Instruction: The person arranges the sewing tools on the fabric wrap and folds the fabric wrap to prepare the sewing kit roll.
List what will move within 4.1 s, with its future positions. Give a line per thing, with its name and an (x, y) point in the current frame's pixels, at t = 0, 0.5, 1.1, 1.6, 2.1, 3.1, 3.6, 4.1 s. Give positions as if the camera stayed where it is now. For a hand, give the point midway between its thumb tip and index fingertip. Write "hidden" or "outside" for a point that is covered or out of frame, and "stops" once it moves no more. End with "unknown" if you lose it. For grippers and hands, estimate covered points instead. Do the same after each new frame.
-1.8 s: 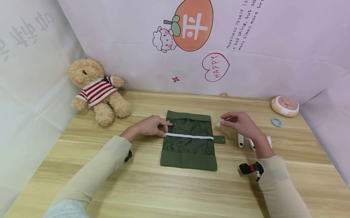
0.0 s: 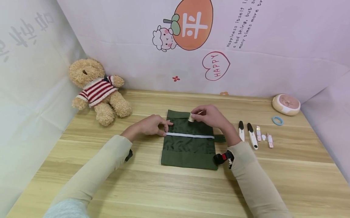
small cream thread spool: (191, 117) (182, 121) (176, 123) (173, 126) (171, 129) (170, 130) stops
right hand: (195, 115) (185, 118) (179, 121) (176, 124) (174, 127) stops

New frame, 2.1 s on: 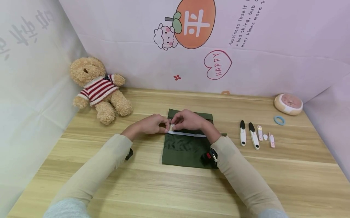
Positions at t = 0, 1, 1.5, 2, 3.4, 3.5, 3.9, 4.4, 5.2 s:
left hand: (171, 132) (172, 130) (172, 130) (172, 130) (173, 130) (173, 130) (178, 128) (182, 128) (183, 130)
right hand: (175, 126) (175, 125) (175, 126) (174, 127) (176, 127) (178, 126) (188, 122) (209, 120) (236, 118)

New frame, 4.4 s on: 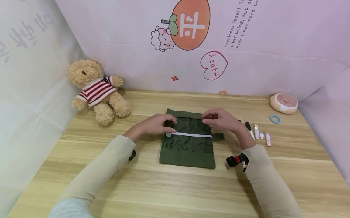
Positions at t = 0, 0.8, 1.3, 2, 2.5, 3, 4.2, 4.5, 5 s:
white thread snips with black cap: (239, 132) (239, 132) (239, 132) (239, 132) (237, 132) (240, 129) (228, 121) (223, 120) (218, 116)
right hand: (206, 120) (233, 117) (243, 119) (241, 123) (239, 123) (241, 119) (230, 110) (225, 109) (221, 106)

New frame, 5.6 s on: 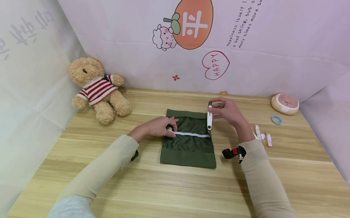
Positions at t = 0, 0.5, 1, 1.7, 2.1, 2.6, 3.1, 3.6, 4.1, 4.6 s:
white thread snips with black cap: (209, 116) (202, 115) (196, 115) (187, 116) (184, 117) (181, 120) (180, 124) (179, 126) (179, 130) (178, 132)
right hand: (212, 105) (206, 105) (200, 104) (191, 106) (188, 106) (185, 111) (185, 114) (184, 117) (183, 121) (183, 123)

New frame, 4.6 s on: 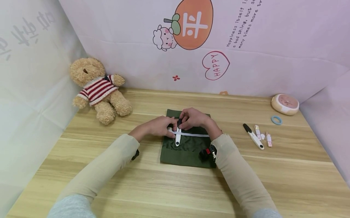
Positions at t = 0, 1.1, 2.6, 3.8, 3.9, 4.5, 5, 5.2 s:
white thread snips with black cap: (253, 136) (253, 136) (253, 136) (253, 138) (252, 138) (251, 136) (246, 132) (243, 130)
left hand: (178, 134) (179, 134) (190, 130) unknown
right hand: (183, 123) (185, 122) (229, 118) (249, 125) (249, 125) (247, 125) (243, 121) (241, 118)

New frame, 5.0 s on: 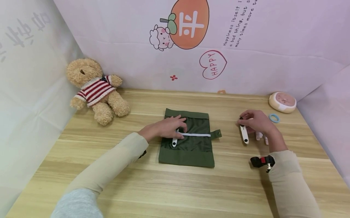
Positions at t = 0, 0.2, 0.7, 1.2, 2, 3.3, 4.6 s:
white thread snips with black cap: (243, 130) (241, 128) (235, 124) (224, 117) (205, 115) (189, 118) (187, 128)
right hand: (241, 119) (239, 116) (235, 112) (226, 106) (208, 103) (193, 107) (190, 118)

